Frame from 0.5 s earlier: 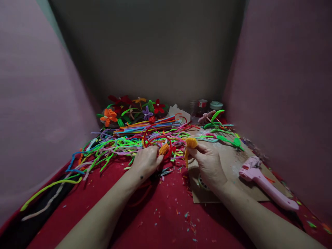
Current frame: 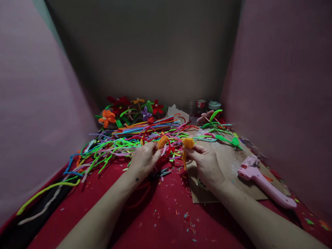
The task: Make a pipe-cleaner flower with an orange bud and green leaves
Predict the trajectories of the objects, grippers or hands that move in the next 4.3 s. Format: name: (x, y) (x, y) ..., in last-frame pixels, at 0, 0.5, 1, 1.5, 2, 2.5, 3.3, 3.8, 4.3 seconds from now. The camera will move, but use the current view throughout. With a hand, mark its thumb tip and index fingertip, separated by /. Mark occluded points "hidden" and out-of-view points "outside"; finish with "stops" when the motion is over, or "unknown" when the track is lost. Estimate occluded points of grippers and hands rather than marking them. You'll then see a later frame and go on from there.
yellow-orange pipe-cleaner petal: (188, 144) (188, 143) (189, 144) (183, 149) (188, 145) (189, 144) (184, 152) (181, 158) (181, 158)
orange pipe-cleaner petal: (162, 142) (172, 141) (180, 145) (173, 145) (174, 146) (173, 148) (169, 161) (169, 172) (170, 174)
scissors with red and yellow handles: (158, 174) (158, 174) (158, 174) (158, 174) (158, 174) (147, 182) (140, 169) (142, 177) (143, 179)
left hand: (160, 150)/(157, 154) (171, 153)/(168, 156) (179, 157)/(176, 160) (177, 155)/(172, 160) (149, 168)/(148, 170) (132, 188)/(136, 190) (122, 173)/(125, 177) (126, 178)/(130, 184) (127, 181)/(132, 185)
right hand: (185, 148)/(182, 148) (183, 150)/(181, 149) (184, 151)/(181, 149) (179, 158)/(175, 153) (184, 154)/(183, 149) (185, 153)/(184, 149) (183, 163)/(180, 159) (182, 169)/(180, 168) (183, 170)/(180, 167)

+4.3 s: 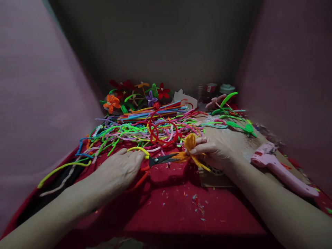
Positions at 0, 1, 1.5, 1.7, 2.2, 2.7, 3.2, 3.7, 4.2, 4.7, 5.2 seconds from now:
yellow-orange pipe-cleaner petal: (190, 142) (189, 143) (193, 138) (195, 137) (195, 138) (196, 132) (194, 134) (193, 132) (192, 131) stops
orange pipe-cleaner petal: (179, 156) (177, 155) (179, 148) (179, 148) (180, 148) (179, 138) (179, 132) (175, 129) (195, 142) (191, 136) (189, 134)
scissors with red and yellow handles: (150, 162) (149, 162) (139, 153) (140, 155) (142, 159) (156, 157) (147, 158) stops
left hand: (134, 163)/(139, 167) (132, 166)/(138, 166) (122, 162)/(129, 162) unknown
right hand: (192, 154)/(189, 151) (191, 154)/(188, 152) (194, 150)/(190, 144) (195, 149)/(191, 144) (196, 148)/(193, 143) (193, 143)/(192, 136) (190, 142)/(188, 136) (190, 142)/(187, 138) (190, 139)/(187, 138) (190, 138)/(184, 135) (190, 139)/(184, 137)

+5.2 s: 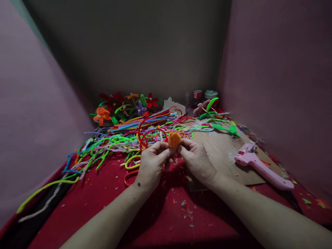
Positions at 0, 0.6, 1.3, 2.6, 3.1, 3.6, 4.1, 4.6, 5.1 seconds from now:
yellow-orange pipe-cleaner petal: (175, 140) (175, 141) (173, 140) (172, 143) (173, 143) (173, 143) (174, 141) (175, 137) (179, 134)
orange pipe-cleaner petal: (174, 141) (173, 143) (172, 141) (171, 144) (172, 143) (172, 143) (173, 142) (175, 137) (179, 134)
short thin dark wire: hidden hidden hidden hidden hidden (104, 184) (125, 169) (152, 149) (169, 147)
left hand: (176, 149)/(173, 150) (174, 148)/(172, 153) (169, 150)/(171, 150) (102, 171)/(107, 170) (87, 187)/(94, 188) (99, 178)/(105, 177) (103, 182)/(105, 186) (151, 153)/(153, 157) (167, 157)/(167, 162)
right hand: (176, 145)/(169, 144) (176, 146)/(170, 143) (170, 150)/(164, 144) (169, 156)/(170, 150) (170, 155)/(170, 150) (170, 155)/(170, 149) (171, 153)/(169, 146) (173, 150)/(171, 145) (175, 144)/(175, 141)

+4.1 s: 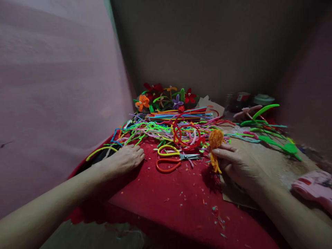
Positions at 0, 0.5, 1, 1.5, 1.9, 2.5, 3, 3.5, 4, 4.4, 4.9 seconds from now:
yellow-orange pipe-cleaner petal: (216, 140) (220, 137) (225, 134) (222, 135) (221, 137) (221, 137) (222, 135) (219, 137) (217, 138) (216, 139) (212, 138)
orange pipe-cleaner petal: (215, 140) (219, 137) (224, 134) (222, 135) (221, 137) (221, 136) (222, 135) (219, 137) (216, 138) (215, 139) (211, 138)
short thin dark wire: (162, 152) (196, 142) (210, 145) (208, 149) (209, 153) hidden hidden hidden hidden hidden hidden
left hand: (140, 157)/(140, 162) (194, 145)/(194, 149) (206, 154)/(204, 159) (208, 158)/(207, 161) (210, 159)/(208, 164) (208, 162)/(208, 165) (214, 166)/(210, 165) (212, 158)/(208, 162) (217, 148)/(211, 145) (216, 150)/(214, 150) (218, 151)/(217, 148)
right hand: (212, 152)/(209, 144) (215, 148)/(213, 143) (219, 144)/(218, 141) (217, 145)/(214, 141) (215, 147)/(213, 141) (216, 147)/(212, 144) (216, 146)/(213, 144) (214, 148)/(212, 147) (215, 150)/(211, 149) (215, 152)/(218, 151) (212, 151)/(219, 151)

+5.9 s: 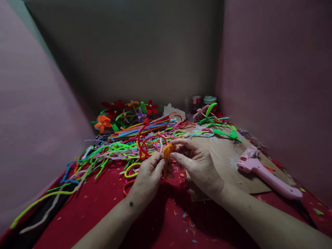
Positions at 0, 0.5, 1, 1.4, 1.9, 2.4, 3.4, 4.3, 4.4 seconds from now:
yellow-orange pipe-cleaner petal: (169, 151) (170, 152) (169, 153) (170, 158) (173, 159) (172, 158) (157, 145) (151, 145) (149, 143)
orange pipe-cleaner petal: (168, 151) (169, 152) (169, 153) (169, 158) (172, 159) (172, 158) (157, 145) (150, 145) (148, 144)
white wire spool: hidden hidden hidden (202, 184) (202, 184) (202, 184) (184, 168) (164, 174) (164, 175)
left hand: (172, 160)/(173, 165) (171, 161)/(172, 166) (173, 162)/(174, 165) (175, 167)/(172, 177) (175, 166)/(175, 174) (174, 166)/(172, 173) (163, 157)/(164, 156) (151, 154)/(158, 159) (151, 152)/(158, 158)
right hand: (173, 155)/(172, 145) (172, 153)/(178, 151) (171, 155)/(171, 154) (171, 158)/(169, 154) (173, 154)/(169, 150) (171, 156)/(168, 150) (190, 173)/(181, 147) (166, 160)/(164, 172) (165, 162)/(162, 168)

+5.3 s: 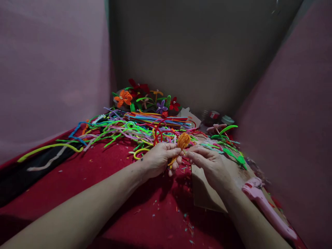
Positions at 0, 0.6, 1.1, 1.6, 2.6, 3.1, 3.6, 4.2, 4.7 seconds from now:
yellow-orange pipe-cleaner petal: (184, 141) (189, 145) (189, 145) (189, 147) (192, 145) (195, 146) (193, 144) stops
orange pipe-cleaner petal: (183, 141) (188, 145) (188, 145) (189, 147) (192, 145) (195, 146) (193, 144) stops
white wire spool: hidden hidden hidden hidden (187, 165) (190, 167) stops
left hand: (185, 150)/(183, 155) (189, 152)/(185, 160) (185, 151)/(183, 155) (185, 157)/(184, 162) (185, 154)/(185, 155) (187, 157)/(185, 158) (185, 160)/(188, 160) (190, 155)/(185, 160) (185, 158)/(187, 161)
right hand: (190, 153)/(188, 158) (186, 153)/(186, 162) (184, 153)/(182, 150) (185, 156)/(184, 152) (185, 153)/(182, 152) (187, 156)/(182, 148) (187, 152)/(184, 149) (189, 155)/(186, 147) (189, 152)/(187, 146)

